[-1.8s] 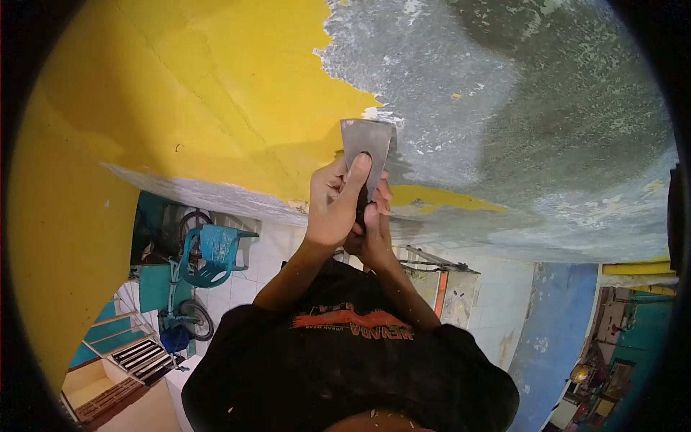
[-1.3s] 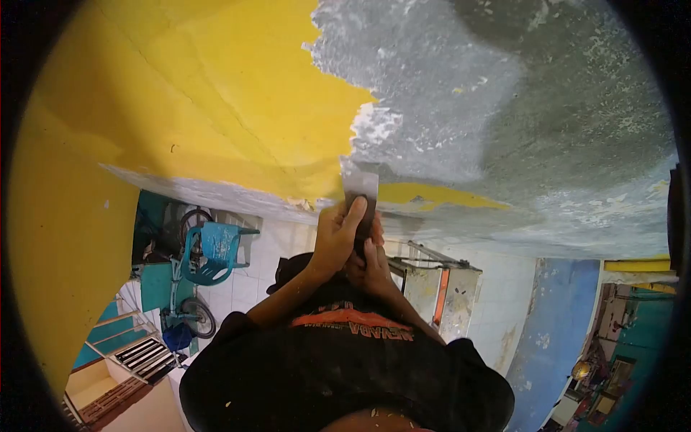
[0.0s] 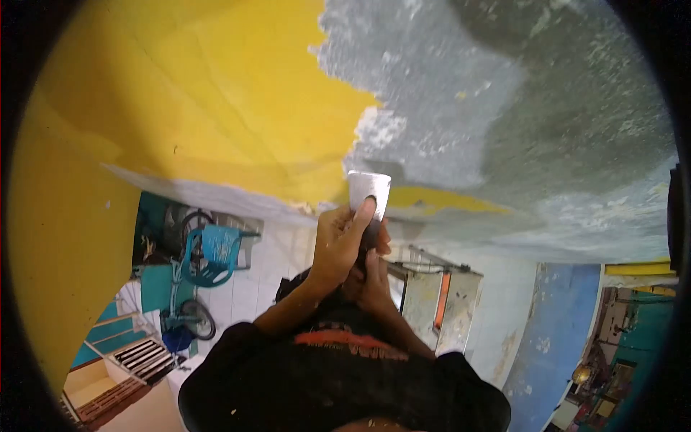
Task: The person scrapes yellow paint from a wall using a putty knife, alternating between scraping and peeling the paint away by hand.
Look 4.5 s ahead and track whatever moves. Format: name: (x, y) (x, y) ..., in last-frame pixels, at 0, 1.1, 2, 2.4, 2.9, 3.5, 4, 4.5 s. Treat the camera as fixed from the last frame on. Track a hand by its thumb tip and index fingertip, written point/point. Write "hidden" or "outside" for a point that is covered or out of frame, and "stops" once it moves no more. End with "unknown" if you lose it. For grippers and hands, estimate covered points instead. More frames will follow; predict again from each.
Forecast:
metal putty knife with black handle: (368, 216) (377, 193) (498, 307) (493, 285) (488, 283) (490, 282) (495, 283) (496, 282)
left hand: (368, 189)/(379, 210) (378, 162)/(402, 186) (312, 125)/(213, 97) (307, 125)/(220, 97) (293, 134)/(235, 111) (279, 146)/(228, 126) (269, 144)/(219, 127) unknown
right hand: (378, 227)/(356, 231) (392, 226)/(368, 264) (514, 293)/(512, 286) (498, 272)/(489, 279) (491, 271)/(479, 283) (487, 276)/(485, 279) stops

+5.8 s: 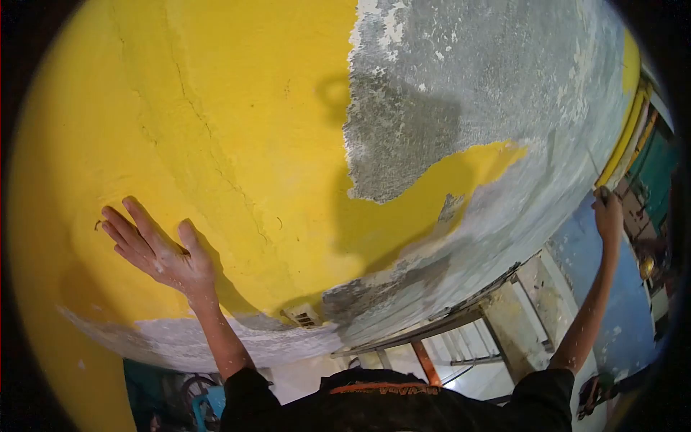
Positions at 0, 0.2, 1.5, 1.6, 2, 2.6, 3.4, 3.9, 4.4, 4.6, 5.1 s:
metal putty knife with black handle: (599, 191) (555, 183) (407, 228) (404, 236) (398, 239) (381, 186) (397, 192) (398, 237) (397, 230) (392, 222) (381, 184)
left hand: (182, 217)/(127, 196) (185, 222)/(133, 203) (397, 238)/(422, 230) (396, 236)/(421, 237) (390, 233)/(422, 236) (377, 176)/(413, 193) (394, 184)/(422, 217) (395, 222)/(422, 246) (398, 213)/(423, 239) (395, 196)/(417, 225) (383, 160)/(420, 188)
right hand: (594, 195)/(595, 197) (536, 206)/(530, 214) (435, 247)/(428, 285) (428, 250)/(419, 290) (427, 258)/(419, 304) (418, 218)/(406, 277) (435, 238)/(424, 282) (426, 268)/(411, 297) (427, 257)/(423, 303) (420, 241)/(412, 283) (416, 215)/(398, 272)

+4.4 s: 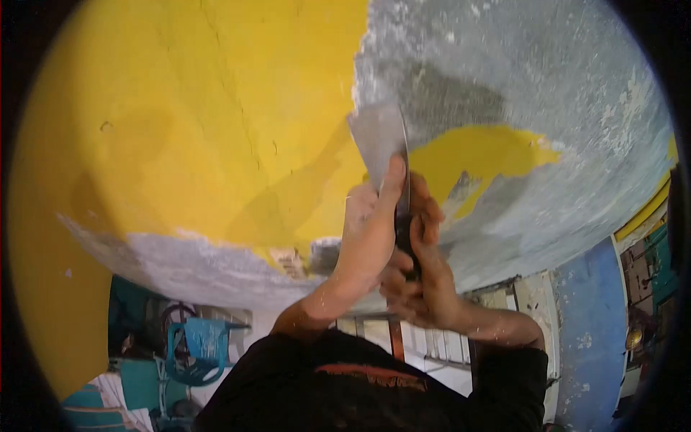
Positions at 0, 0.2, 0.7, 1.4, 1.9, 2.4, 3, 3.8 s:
metal putty knife with black handle: (393, 184) (389, 173) (382, 122) (208, 233) (213, 200) (228, 206) (255, 226) (266, 237)
left hand: (397, 163)/(420, 202) (396, 140)/(417, 184) (384, 90)/(425, 139) (222, 222)/(217, 226) (219, 189)/(219, 205) (229, 200)/(221, 207) (253, 211)/(246, 221) (279, 220)/(266, 231)
right hand: (420, 224)/(402, 275) (417, 205)/(396, 249) (415, 170)/(381, 228) (518, 238)/(521, 251) (543, 247)/(530, 268) (539, 245)/(527, 269) (532, 249)/(527, 272) (531, 247)/(528, 271)

